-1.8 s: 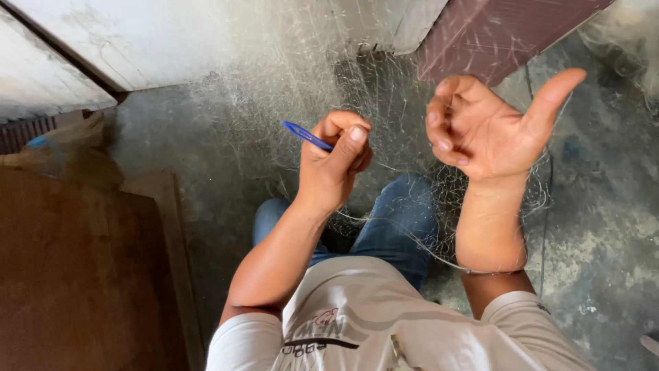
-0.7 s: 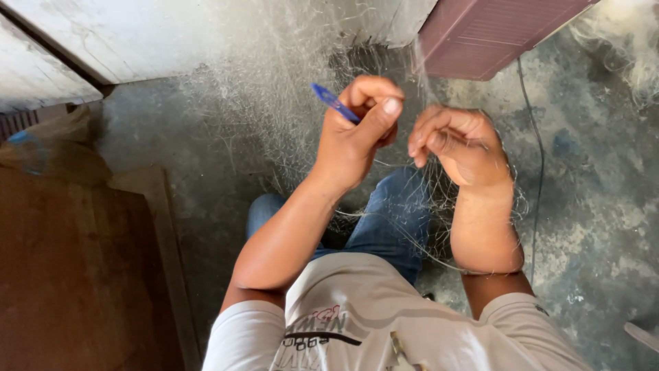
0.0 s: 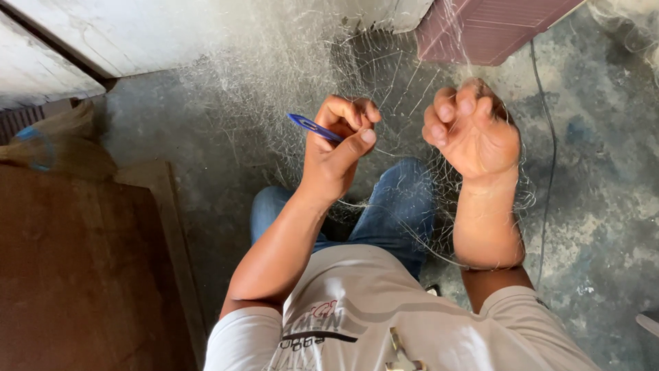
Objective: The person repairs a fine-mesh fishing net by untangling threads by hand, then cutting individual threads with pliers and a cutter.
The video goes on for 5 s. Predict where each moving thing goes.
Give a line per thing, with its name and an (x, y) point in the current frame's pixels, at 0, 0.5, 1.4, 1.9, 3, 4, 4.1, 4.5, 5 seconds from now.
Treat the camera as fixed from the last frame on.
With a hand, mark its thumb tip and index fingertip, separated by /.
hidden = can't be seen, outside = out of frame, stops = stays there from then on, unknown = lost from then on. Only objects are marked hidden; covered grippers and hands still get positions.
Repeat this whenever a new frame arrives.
blue plastic netting needle: (316, 129) (318, 132) (320, 126) (312, 159) (316, 148) (331, 151) (330, 130) (302, 129) (313, 147)
left hand: (374, 134)/(356, 125) (370, 138)/(374, 127) (368, 119)/(375, 115) (358, 152)/(365, 150) (360, 145)/(357, 140) (374, 147)/(373, 143) (368, 130)/(372, 108) (334, 130)/(347, 133) (338, 145)/(347, 153)
right hand: (484, 104)/(467, 113) (437, 130)/(423, 125) (500, 129)/(455, 136) (516, 118)/(463, 132) (440, 154)/(400, 163) (486, 160)/(430, 161) (482, 163)/(428, 161) (499, 141)/(448, 145) (497, 147)/(445, 149)

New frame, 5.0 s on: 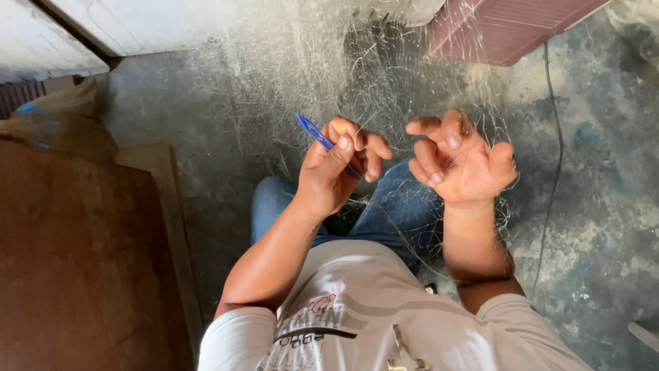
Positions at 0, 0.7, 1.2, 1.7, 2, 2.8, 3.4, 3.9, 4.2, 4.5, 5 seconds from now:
translucent fine-mesh fishing net: (319, 74) (320, 73) (325, 69) (324, 65) (320, 69) (319, 68) (306, 80) (286, 84) (297, 87) (312, 78) (333, 71)
blue plastic netting needle: (322, 139) (327, 143) (320, 141) (329, 138) (343, 127) (350, 139) (30, 261) outside (25, 362) (141, 341) (378, 298)
silver nail clipper: hidden hidden hidden hidden hidden hidden hidden outside (59, 335) (172, 335) (428, 334)
left hand: (349, 139)/(357, 148) (355, 146)/(364, 155) (354, 144)/(363, 150) (369, 143)/(372, 149) (383, 133)/(387, 130) (393, 144)/(391, 143) (36, 249)/(31, 230) outside outside outside (395, 325)/(403, 311)
right hand: (512, 150)/(458, 149) (525, 138)/(467, 152) (522, 149)/(463, 152) (545, 128)/(488, 149) (539, 133)/(483, 149) (544, 125)/(481, 146) (526, 123)/(465, 152) (506, 113)/(453, 150) (507, 127)/(451, 157) (508, 133)/(456, 159) (508, 143)/(463, 164)

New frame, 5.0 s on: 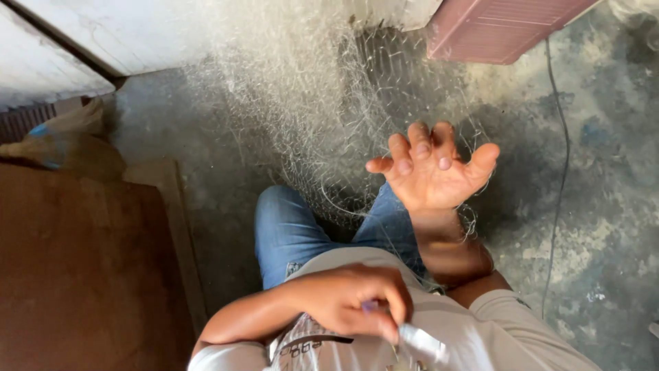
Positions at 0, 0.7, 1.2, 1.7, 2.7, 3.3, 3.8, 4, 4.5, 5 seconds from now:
translucent fine-mesh fishing net: (314, 82) (323, 80) (307, 87) (300, 88) (304, 89) (301, 89) (291, 87) (290, 84) (289, 85) (286, 88)
blue plastic netting needle: (371, 306) (335, 266) (340, 291) (352, 291) (344, 287) (310, 278) (334, 276) (320, 263) (328, 234) (338, 244)
silver nail clipper: (422, 342) (356, 229) (359, 218) (359, 209) (352, 206) (336, 218) (366, 210) (361, 200) (348, 191) (349, 207)
left hand: (388, 334)/(396, 319) (368, 231)/(368, 204) (365, 229)/(350, 205) (352, 225)/(362, 241) (361, 217)/(360, 227) (338, 234)/(317, 225) (368, 223)/(350, 227) (364, 211)/(345, 208) (349, 192)/(323, 182) (349, 217)/(334, 184)
right hand: (493, 145)/(448, 169) (496, 164)/(448, 176) (483, 185)/(435, 190) (470, 198)/(423, 202) (460, 197)/(415, 204) (480, 175)/(432, 192) (487, 156)/(438, 183) (485, 154)/(437, 184) (479, 157)/(434, 184) (473, 157)/(432, 186)

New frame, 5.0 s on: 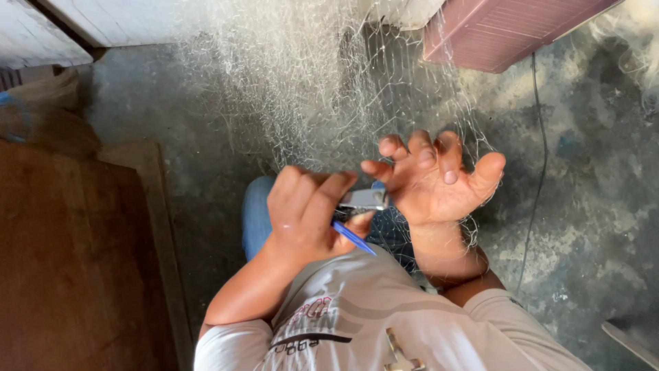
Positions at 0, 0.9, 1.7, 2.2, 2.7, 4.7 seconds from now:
translucent fine-mesh fishing net: (309, 72) (304, 75) (310, 73) (307, 71) (310, 73) (347, 81)
blue plastic netting needle: (353, 238) (383, 221) (362, 234) (319, 125) (306, 160) hidden
silver nail clipper: (364, 201) (381, 183) (366, 188) (345, 106) (336, 134) hidden
left hand: (367, 211)/(352, 176) (389, 197)/(371, 155) (371, 202)/(368, 179) (372, 126)/(396, 98) (362, 147)/(366, 146) outside
right hand: (495, 158)/(452, 185) (495, 162)/(449, 190) (497, 158)/(453, 186) (478, 160)/(441, 181) (498, 151)/(455, 168) (501, 162)/(451, 156)

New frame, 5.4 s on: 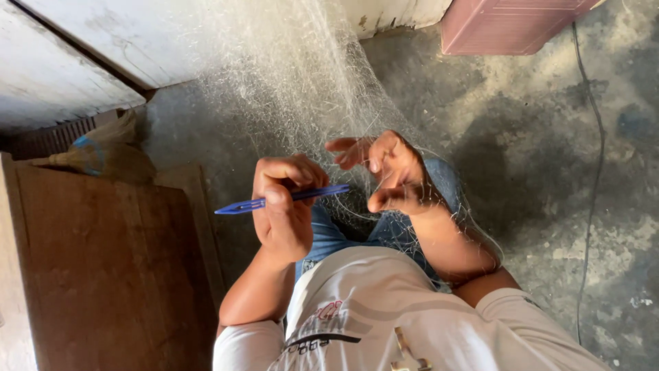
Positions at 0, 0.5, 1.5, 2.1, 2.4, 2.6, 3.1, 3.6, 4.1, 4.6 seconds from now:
translucent fine-mesh fishing net: (309, 82) (309, 82) (297, 82) (311, 82) (312, 84) (311, 85) (301, 82) (290, 87) (292, 90) (295, 90)
blue plastic netting needle: (280, 200) (317, 218) (295, 200) (207, 270) (240, 235) (209, 240) (313, 233) (293, 190) (260, 169) (287, 184)
left hand: (266, 191)/(304, 183) (326, 222)/(324, 206) (292, 210)/(302, 191) (210, 218)/(217, 204) (268, 227)/(275, 228) (224, 227)/(241, 230) (269, 211)/(290, 185) (319, 170)/(325, 169) (296, 170)/(310, 178) (321, 179)/(327, 186)
right hand: (370, 210)/(378, 173) (371, 183)/(393, 160) (317, 191)/(349, 170) (375, 169)/(404, 164) (391, 160)/(421, 155) (395, 160)/(421, 154) (472, 148)/(408, 146) (446, 161)/(401, 164) (434, 144)/(406, 153) (454, 153)/(426, 162)

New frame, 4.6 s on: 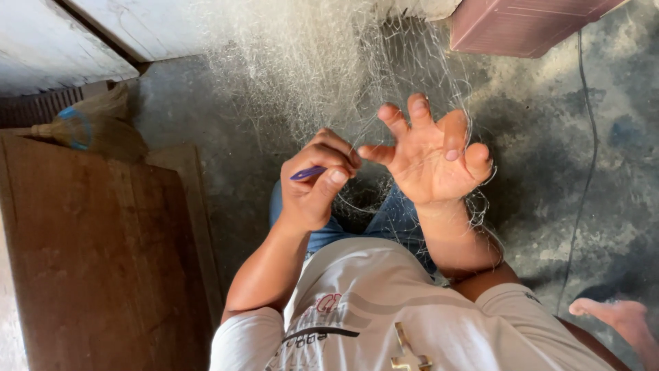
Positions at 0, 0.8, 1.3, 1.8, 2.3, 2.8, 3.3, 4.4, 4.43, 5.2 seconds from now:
translucent fine-mesh fishing net: (324, 74) (326, 71) (321, 69) (329, 65) (338, 64) (336, 62) (340, 65) (331, 61) (331, 61) (332, 67)
blue plastic netting needle: (308, 173) (296, 176) (294, 183) (306, 180) (320, 191) (410, 230) (371, 196) (359, 195) (358, 194) (174, 208)
left hand: (346, 170)/(348, 177) (334, 179)/(335, 185) (331, 186)/(332, 191) (344, 185)/(347, 189) (349, 178)/(352, 182) (416, 217)/(413, 201) (389, 169)/(395, 170) (376, 169)/(383, 174) (375, 170)/(383, 175) (195, 203)/(226, 199)
right hand: (486, 153)/(453, 160) (412, 137)/(416, 127) (393, 154)/(376, 139) (438, 161)/(429, 144) (428, 165)/(432, 154) (404, 177)/(418, 154) (390, 164)/(411, 156) (386, 163)/(405, 156) (386, 163)/(405, 155) (391, 147)/(411, 137)

